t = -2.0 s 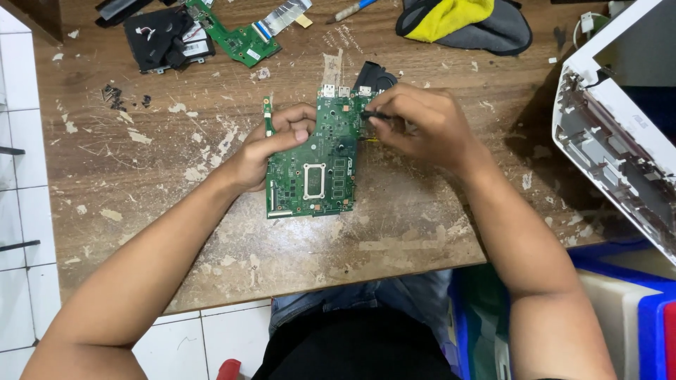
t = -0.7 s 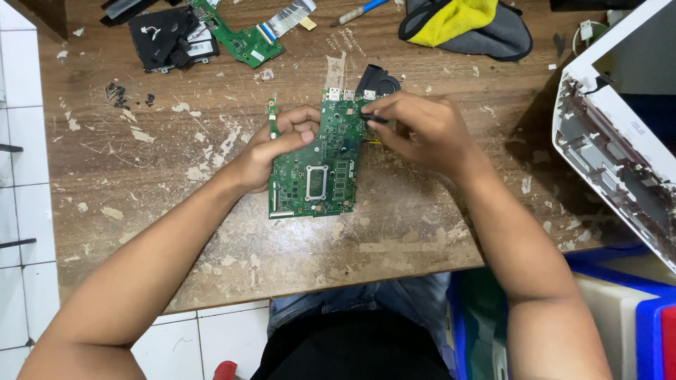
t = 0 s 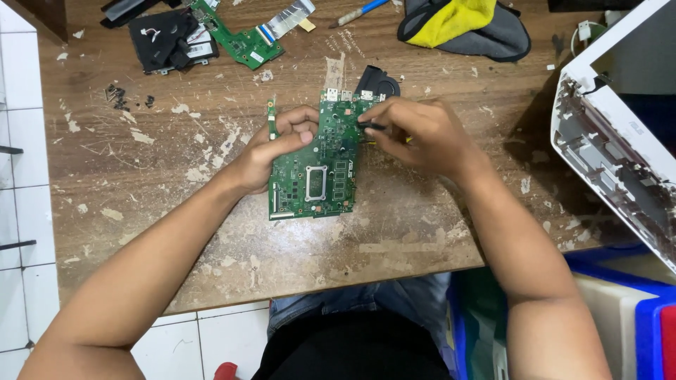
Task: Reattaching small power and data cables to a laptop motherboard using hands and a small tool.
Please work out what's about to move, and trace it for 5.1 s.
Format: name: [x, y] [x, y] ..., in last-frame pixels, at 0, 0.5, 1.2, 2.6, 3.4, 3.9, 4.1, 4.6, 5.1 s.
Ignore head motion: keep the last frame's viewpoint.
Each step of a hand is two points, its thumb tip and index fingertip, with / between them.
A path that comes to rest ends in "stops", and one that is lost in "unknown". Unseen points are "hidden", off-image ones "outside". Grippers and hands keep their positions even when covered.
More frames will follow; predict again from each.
small black brush tool: [374, 126] [384, 122] [382, 120] [378, 116] [385, 115] [384, 116] [375, 120] [381, 119] [372, 128]

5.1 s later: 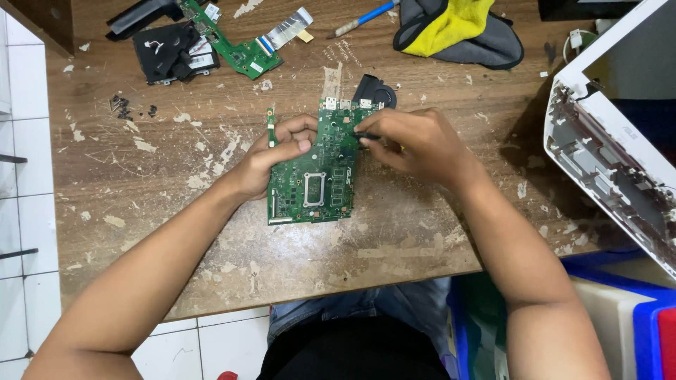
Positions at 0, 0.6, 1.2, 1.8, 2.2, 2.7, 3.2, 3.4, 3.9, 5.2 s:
small black brush tool: [369, 135] [376, 133] [373, 125] [378, 122] [375, 133] [370, 137] [373, 135] [378, 136] [376, 135] [373, 124]
right hand: [369, 140]/[374, 144] [370, 141]/[377, 144] [370, 132]/[375, 137] [374, 128]/[380, 130] [371, 137]/[377, 140] [370, 142]/[378, 146] [371, 140]/[378, 144] [372, 139]/[380, 144] [371, 141]/[376, 144] [370, 131]/[369, 134]

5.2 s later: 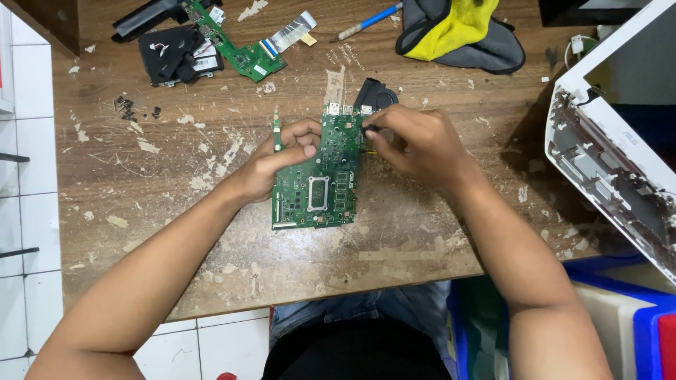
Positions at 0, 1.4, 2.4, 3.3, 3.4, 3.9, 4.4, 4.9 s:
small black brush tool: [375, 129] [373, 132] [356, 152] [351, 158] [351, 151] [350, 159] [348, 171] [346, 176]
right hand: [372, 135]/[371, 138] [370, 138]/[374, 140] [350, 154]/[354, 157] [347, 164]/[349, 167] [350, 153]/[351, 159] [346, 166]/[348, 169] [340, 174]/[344, 178] [338, 179]/[341, 180]

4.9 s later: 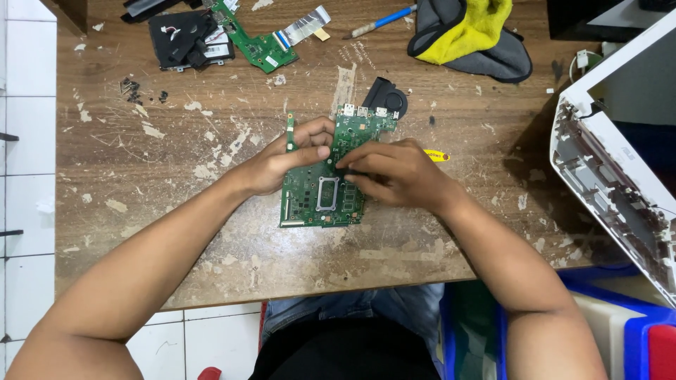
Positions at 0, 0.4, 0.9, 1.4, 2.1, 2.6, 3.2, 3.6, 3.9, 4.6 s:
small black brush tool: [355, 172] [360, 159] [358, 158] [361, 147] [360, 151] [362, 148] [362, 143] [360, 162] [361, 150] [363, 148]
right hand: [347, 175]/[350, 176] [355, 158]/[359, 162] [356, 157]/[358, 161] [359, 151]/[361, 155] [358, 152]/[361, 154] [359, 151]/[361, 155] [360, 148]/[361, 152] [353, 169]/[357, 172] [358, 151]/[361, 156] [359, 150]/[363, 153]

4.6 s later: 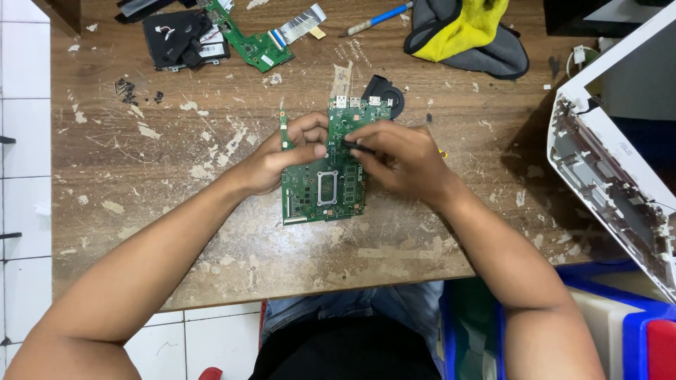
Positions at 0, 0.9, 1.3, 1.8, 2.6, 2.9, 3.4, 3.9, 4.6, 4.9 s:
small black brush tool: [359, 147] [354, 163] [357, 146] [354, 148] [352, 161] [352, 160] [353, 161] [358, 161] [360, 150] [358, 161]
right hand: [355, 148]/[360, 151] [345, 169]/[350, 170] [355, 147]/[359, 150] [352, 149]/[355, 155] [351, 164]/[356, 169] [352, 163]/[354, 167] [355, 161]/[355, 165] [353, 165]/[359, 168] [353, 157]/[357, 161] [350, 162]/[356, 166]

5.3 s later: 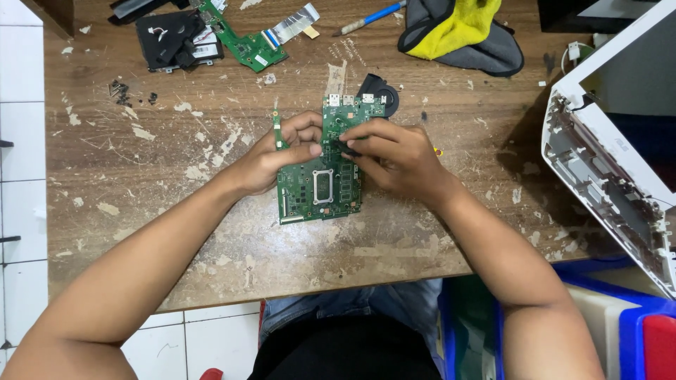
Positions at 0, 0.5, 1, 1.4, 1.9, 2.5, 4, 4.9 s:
green ASUS laptop motherboard: [330, 161] [328, 163] [329, 163] [327, 154] [322, 146] [323, 140] [321, 108] [325, 118]
small black brush tool: [354, 151] [347, 159] [357, 155] [340, 172] [343, 186] [376, 123] [380, 164] [380, 164]
yellow-handled brush: [437, 151] [437, 151] [437, 151] [437, 151] [437, 151] [437, 151] [392, 126] [340, 134]
left hand: [317, 148]/[333, 132] [315, 148]/[332, 132] [318, 150]/[333, 134] [314, 143]/[328, 117] [303, 133]/[319, 109] [292, 127]/[310, 106] [302, 128]/[291, 80] [309, 134]/[304, 88]
right hand: [347, 152]/[348, 154] [345, 160]/[347, 163] [354, 159]/[362, 165] [334, 173]/[341, 175] [332, 187]/[341, 188] [375, 130]/[368, 125] [403, 137]/[397, 132] [361, 128]/[353, 125]

